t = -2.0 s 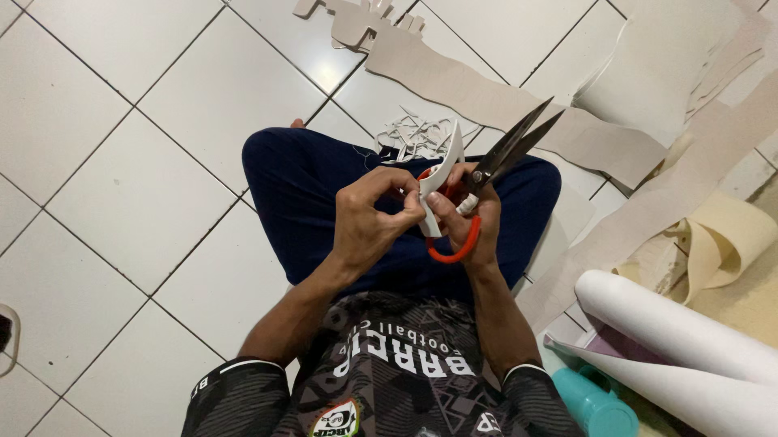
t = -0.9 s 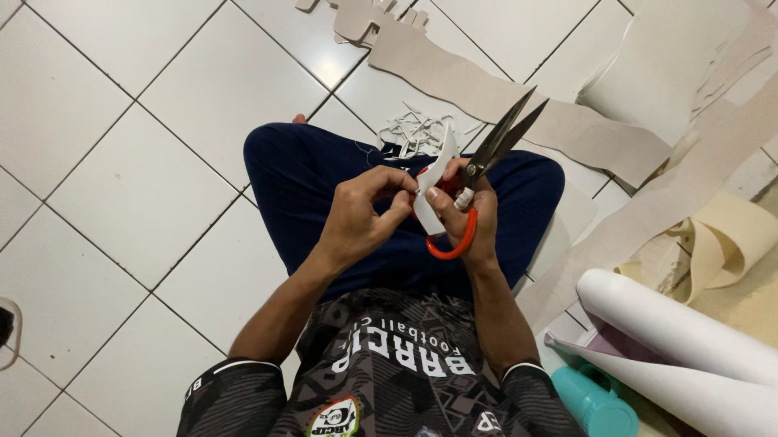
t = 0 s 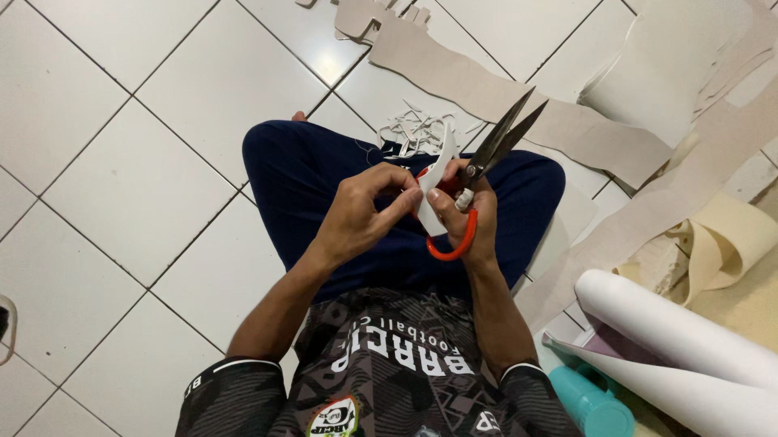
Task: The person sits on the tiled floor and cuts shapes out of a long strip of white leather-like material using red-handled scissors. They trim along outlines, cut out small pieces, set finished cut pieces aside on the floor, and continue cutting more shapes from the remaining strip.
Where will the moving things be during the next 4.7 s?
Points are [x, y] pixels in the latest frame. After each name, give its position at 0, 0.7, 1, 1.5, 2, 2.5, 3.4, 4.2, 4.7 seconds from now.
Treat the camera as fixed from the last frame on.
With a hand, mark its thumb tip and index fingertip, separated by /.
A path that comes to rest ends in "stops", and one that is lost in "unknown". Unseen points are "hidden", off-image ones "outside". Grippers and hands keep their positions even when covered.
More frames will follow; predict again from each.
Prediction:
red-handled scissors: [470, 174] [443, 198] [454, 175] [435, 178] [411, 190] [416, 194] [423, 190] stops
U-shaped white leather piece: [434, 177] [407, 148] [392, 135] [365, 144] [351, 132] [356, 138] [377, 177] [368, 160] [364, 140]
left hand: [418, 199]/[415, 188] [396, 159]/[385, 140] [393, 167]/[406, 167] [393, 157]/[381, 126] [385, 146]/[369, 109] [390, 152]/[377, 116] [401, 169]/[394, 159] [401, 168]/[397, 149] [399, 166]/[383, 150]
right hand: [433, 191]/[445, 177] [411, 191]/[439, 175] [425, 177]/[440, 172] [413, 184]/[424, 169] [406, 210]/[398, 201] [406, 207]/[408, 220] [414, 205]/[400, 207] [412, 204]/[409, 189] [414, 207]/[406, 206]

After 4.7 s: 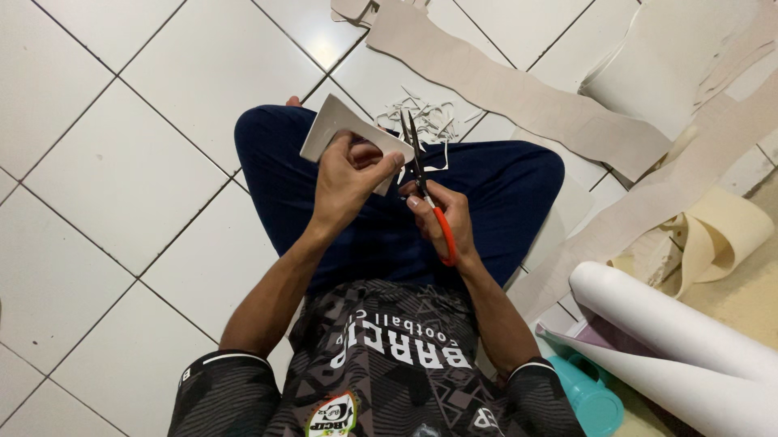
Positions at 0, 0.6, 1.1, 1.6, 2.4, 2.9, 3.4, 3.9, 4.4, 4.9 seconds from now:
U-shaped white leather piece: [361, 127] [393, 121] [391, 125] [401, 145] [405, 172] [409, 185] [415, 190] [407, 196] [394, 185] [378, 172]
left hand: [398, 156]/[381, 138] [394, 159]/[388, 124] [397, 162]/[384, 145] [399, 167]/[395, 137] [398, 154]/[391, 119] [399, 160]/[395, 142] [405, 165]/[402, 147] [407, 169]/[394, 129] [388, 156]/[368, 125] [403, 159]/[395, 122]
right hand: [412, 198]/[403, 197] [405, 202]/[399, 186] [408, 203]/[401, 212] [406, 202]/[403, 206] [404, 208]/[398, 199] [404, 205]/[395, 197] [404, 203]/[392, 205] [415, 200]/[404, 196] [415, 203]/[407, 205] [411, 178]/[399, 173]

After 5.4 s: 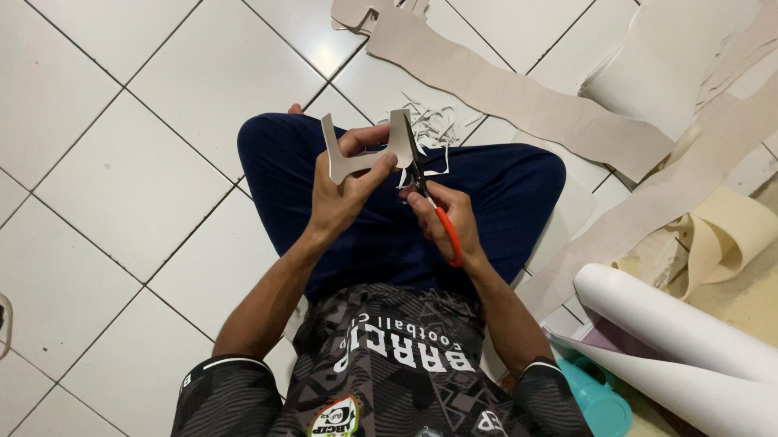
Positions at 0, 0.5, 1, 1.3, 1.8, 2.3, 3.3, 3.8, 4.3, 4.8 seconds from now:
red-handled scissors: [418, 177] [420, 186] [427, 186] [428, 183] [446, 180] [444, 176] [442, 172] [441, 171] [437, 168] [429, 159]
U-shaped white leather piece: [367, 161] [373, 169] [381, 174] [384, 171] [313, 9] [319, 1] [359, 32] [328, 30] [304, 10] [304, 10]
long white leather strip: [504, 95] [504, 95] [504, 95] [504, 95] [504, 95] [504, 95] [504, 95] [504, 95] [504, 95] [543, 87]
left hand: [391, 157]/[389, 129] [399, 162]/[400, 146] [405, 161]/[405, 145] [408, 160]/[407, 143] outside [357, 13]/[336, 0] [382, 57]/[361, 30] [342, 43]/[336, 45] [383, 28]/outside [457, 61]/[455, 51]
right hand: [413, 195]/[404, 200] [415, 202]/[399, 194] [421, 197]/[405, 204] [419, 194]/[408, 210] [436, 182]/[429, 196] [441, 169]/[423, 188] [438, 170]/[422, 186] [436, 167]/[421, 181] [430, 163]/[415, 178] [422, 153]/[413, 154]

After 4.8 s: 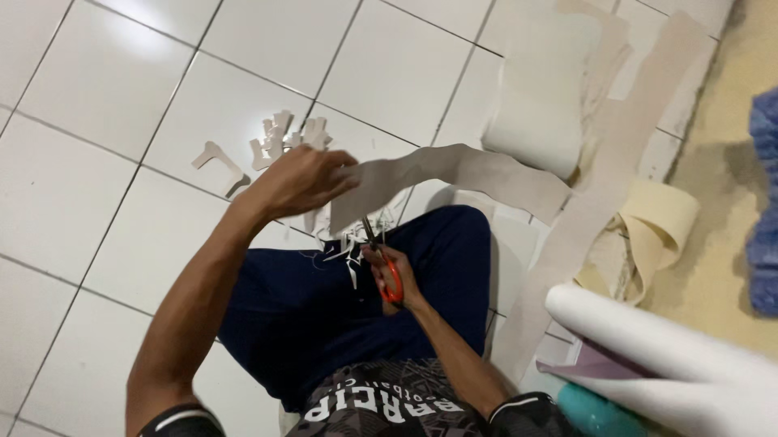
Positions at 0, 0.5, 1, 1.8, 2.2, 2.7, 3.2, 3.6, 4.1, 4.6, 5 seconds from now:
red-handled scissors: [374, 249] [639, 240] [584, 304] [489, 251] [489, 252] [487, 253] [483, 247] [486, 252] [487, 248] [488, 244] [482, 248]
U-shaped white leather piece: [222, 159] [222, 159] [222, 159] [232, 166] [270, 136] hidden hidden hidden hidden hidden hidden
long white leather strip: [444, 164] [495, 207] [548, 247] [536, 235] stops
pile of white leather cutouts: [287, 140] [287, 140] [287, 140] [287, 140] [287, 140] [283, 143] [186, 193] [189, 199] stops
small white leather cutout: hidden hidden hidden hidden hidden hidden hidden [257, 214] [235, 188] [209, 156] hidden
left hand: [357, 181]/[355, 168] [404, 244]/[396, 225] [467, 257]/[454, 242] [235, 160]/[237, 144] [287, 144]/[289, 161] [320, 176]/[331, 138] [225, 194]/[185, 163] [247, 198]/[233, 190] [331, 197]/[325, 190] [195, 171]/[193, 166] [292, 207]/[283, 196]
right hand: [365, 247]/[359, 248] [638, 233]/[667, 210] [566, 297]/[574, 294] [474, 252]/[494, 246] [472, 250]/[493, 242] [470, 253]/[492, 247] [468, 247]/[488, 241] stops

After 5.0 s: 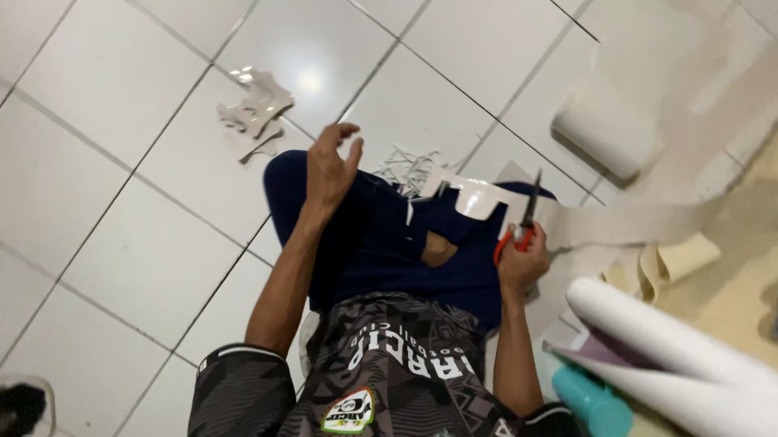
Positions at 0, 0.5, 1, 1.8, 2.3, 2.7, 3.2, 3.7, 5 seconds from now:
red-handled scissors: [525, 226] [522, 227] [468, 288] [479, 257] [517, 241] [531, 216] [464, 216] [468, 222] [458, 225]
long white leather strip: [571, 225] [574, 225] [573, 211] [580, 226] [605, 232] stops
notched white leather piece: hidden hidden hidden hidden [453, 218] [449, 190] [426, 145] [432, 142] [484, 150]
left hand: [359, 141]/[352, 129] [466, 193]/[459, 185] [473, 213]/[478, 187] [476, 230]/[482, 202] [482, 251]/[493, 221] [457, 206]/[458, 203] [456, 176]/[450, 161] [453, 178]/[449, 152] [451, 178]/[456, 146]
right hand: [510, 222]/[532, 219] [504, 227]/[529, 226] [462, 296]/[452, 284] [473, 266]/[457, 270] [483, 239]/[493, 231] [503, 211]/[518, 198] [463, 231]/[443, 219] [463, 232]/[446, 240] [445, 231]/[440, 233]

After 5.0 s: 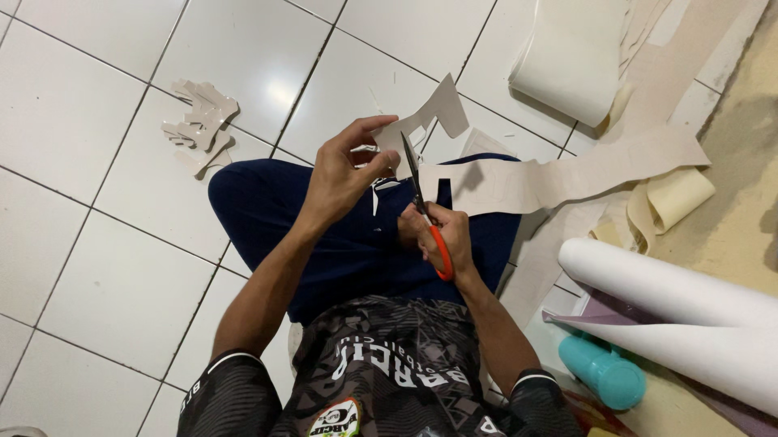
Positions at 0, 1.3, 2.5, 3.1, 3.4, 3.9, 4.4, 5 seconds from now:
red-handled scissors: [421, 204] [426, 202] [431, 196] [432, 197] [433, 198] [432, 191] [436, 190] [457, 207]
notched white leather piece: [423, 118] [409, 139] [419, 166] [419, 181] [423, 190] [457, 182] [466, 177] [405, 200]
left hand: [395, 154]/[395, 119] [409, 175]/[393, 164] [411, 164]/[408, 133] [406, 144]/[408, 128] [409, 161]/[412, 143] [412, 164]/[406, 132] [416, 166]/[410, 138] [421, 157]/[426, 142]
right hand: [406, 212]/[406, 215] [416, 211]/[409, 226] [420, 209]/[408, 203] [418, 215]/[408, 208] [425, 208]/[403, 205] [428, 203]/[406, 209] [426, 199]/[416, 216] [446, 217]/[439, 210]

